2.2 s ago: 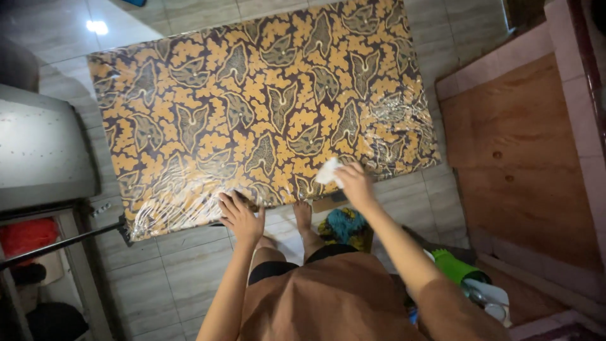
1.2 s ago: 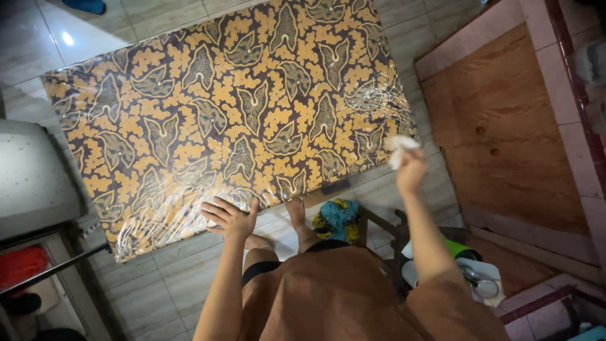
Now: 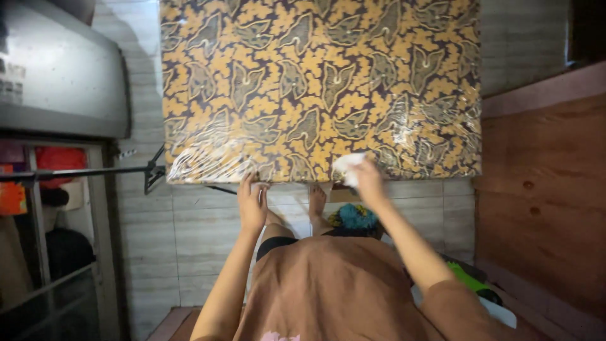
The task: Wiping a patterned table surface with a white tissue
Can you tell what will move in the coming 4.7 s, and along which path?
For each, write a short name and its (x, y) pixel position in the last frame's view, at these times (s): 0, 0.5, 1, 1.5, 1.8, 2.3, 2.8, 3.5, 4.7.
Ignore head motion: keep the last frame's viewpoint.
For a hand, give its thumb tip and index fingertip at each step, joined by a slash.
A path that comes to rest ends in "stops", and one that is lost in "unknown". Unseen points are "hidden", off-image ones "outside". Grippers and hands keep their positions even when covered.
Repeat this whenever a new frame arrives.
white tissue: (348, 166) (311, 158) (334, 157) (349, 160) (393, 151) (307, 168) (284, 156) (237, 162) (220, 124)
left hand: (266, 188)/(266, 187) (259, 197)/(255, 193) (269, 203)/(255, 173) (270, 204)/(255, 174) (270, 202)/(253, 173) (267, 199)/(258, 185) (238, 203)/(226, 181) (205, 205)/(185, 179) (201, 207)/(182, 182)
right hand: (352, 164)/(352, 162) (308, 158)/(311, 154) (329, 157)/(327, 154) (346, 159)/(349, 156) (389, 153)/(390, 144) (307, 171)/(307, 171) (290, 163)/(288, 157) (238, 163)/(242, 164) (218, 124)/(224, 130)

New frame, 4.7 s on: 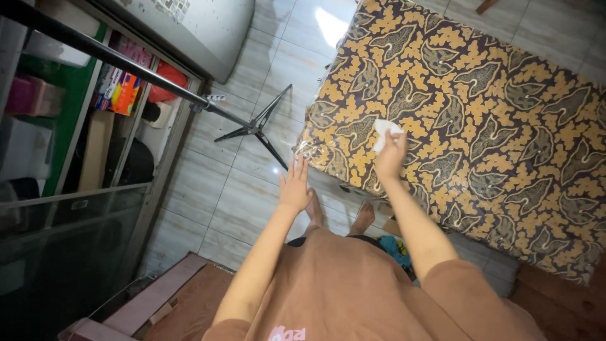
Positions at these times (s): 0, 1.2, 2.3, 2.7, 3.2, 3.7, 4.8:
white tissue: (385, 132) (308, 141) (316, 150) (305, 169) (351, 163) (392, 186) (491, 232)
left hand: (311, 191)/(306, 161) (307, 196)/(305, 167) (308, 193)/(303, 167) (306, 192)/(303, 174) (311, 196)/(315, 186) (345, 208)/(360, 188) (386, 243)/(406, 207)
right hand: (385, 131)/(386, 138) (315, 149)/(305, 143) (324, 159)/(315, 153) (315, 174)/(305, 163) (352, 172)/(349, 163) (392, 200)/(389, 186) (485, 227)/(483, 229)

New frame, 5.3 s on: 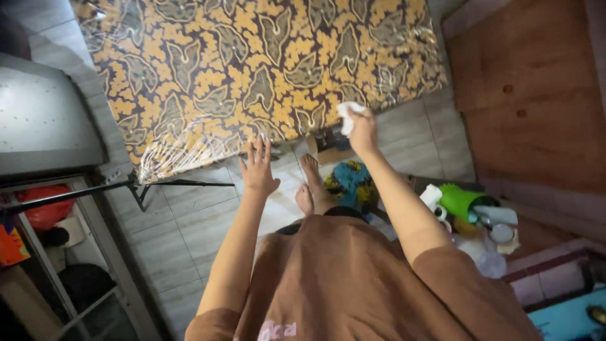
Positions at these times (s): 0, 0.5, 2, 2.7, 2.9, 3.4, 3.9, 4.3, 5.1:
white tissue: (348, 114) (351, 182) (370, 97) (419, 85) (384, 94) (345, 86) (371, 66) (390, 50) (392, 78)
left hand: (279, 184)/(268, 143) (283, 182)/(266, 144) (320, 150)/(309, 116) (313, 145)/(307, 113) (306, 144)/(300, 111) (296, 152)/(288, 120) (299, 152)/(294, 126) (312, 149)/(308, 123) (335, 149)/(327, 120)
right hand: (352, 124)/(350, 111) (353, 185)/(358, 171) (380, 110)/(370, 100) (412, 87)/(413, 76) (386, 89)/(386, 102) (343, 85)/(339, 88) (369, 65)/(372, 73) (380, 49)/(384, 59) (393, 97)/(392, 77)

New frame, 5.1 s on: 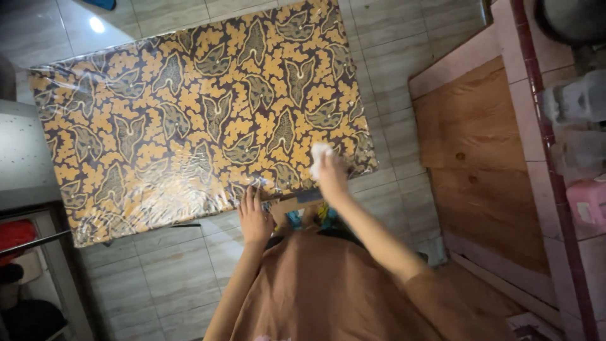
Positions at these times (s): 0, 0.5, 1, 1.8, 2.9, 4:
white tissue: (320, 156) (363, 164) (321, 162) (231, 165) (178, 167) (201, 142)
left hand: (267, 217)/(258, 190) (265, 214)/(256, 187) (249, 215)/(231, 191) (210, 206)/(162, 196) stops
right hand: (321, 173)/(320, 155) (366, 173)/(365, 156) (329, 170)/(322, 159) (226, 168)/(233, 172) (183, 174)/(174, 166) (196, 150)/(202, 140)

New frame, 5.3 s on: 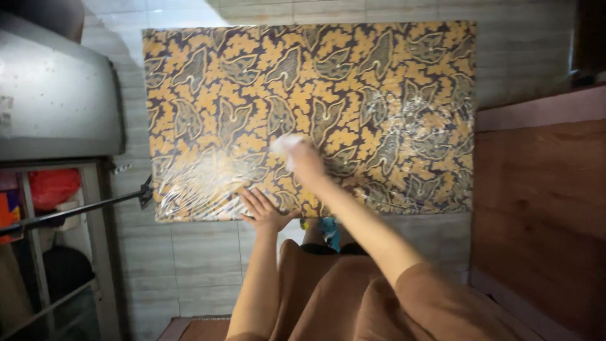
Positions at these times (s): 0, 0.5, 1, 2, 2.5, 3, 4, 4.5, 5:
white tissue: (286, 147) (422, 136) (385, 180) (437, 167) (405, 148) (456, 106) (375, 140) (432, 77) (431, 69)
left hand: (300, 212)/(254, 188) (299, 212)/(251, 190) (297, 213)/(251, 189) (394, 164)/(345, 135) (393, 167)/(342, 139) stops
right hand: (296, 155)/(290, 148) (422, 151)/(425, 136) (391, 186)/(387, 171) (433, 175)/(430, 169) (413, 159)/(408, 145) (453, 109)/(452, 103) (384, 142)/(374, 136) (431, 77)/(427, 72) (436, 75)/(429, 66)

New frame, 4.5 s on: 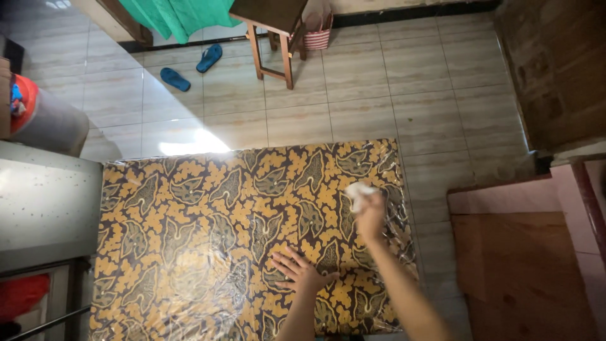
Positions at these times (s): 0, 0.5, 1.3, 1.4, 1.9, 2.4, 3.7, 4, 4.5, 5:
white tissue: (358, 194) (358, 186) (357, 172) (379, 158) (276, 217) (345, 149) (388, 149) (388, 153) (396, 216) (414, 305)
right hand: (357, 195)/(353, 190) (363, 191)/(356, 183) (361, 178)/(357, 173) (380, 163)/(375, 154) (278, 219)/(273, 224) (347, 149)/(342, 146) (395, 154)/(393, 148) (395, 158)/(392, 150) (403, 220)/(401, 216) (421, 311)/(415, 300)

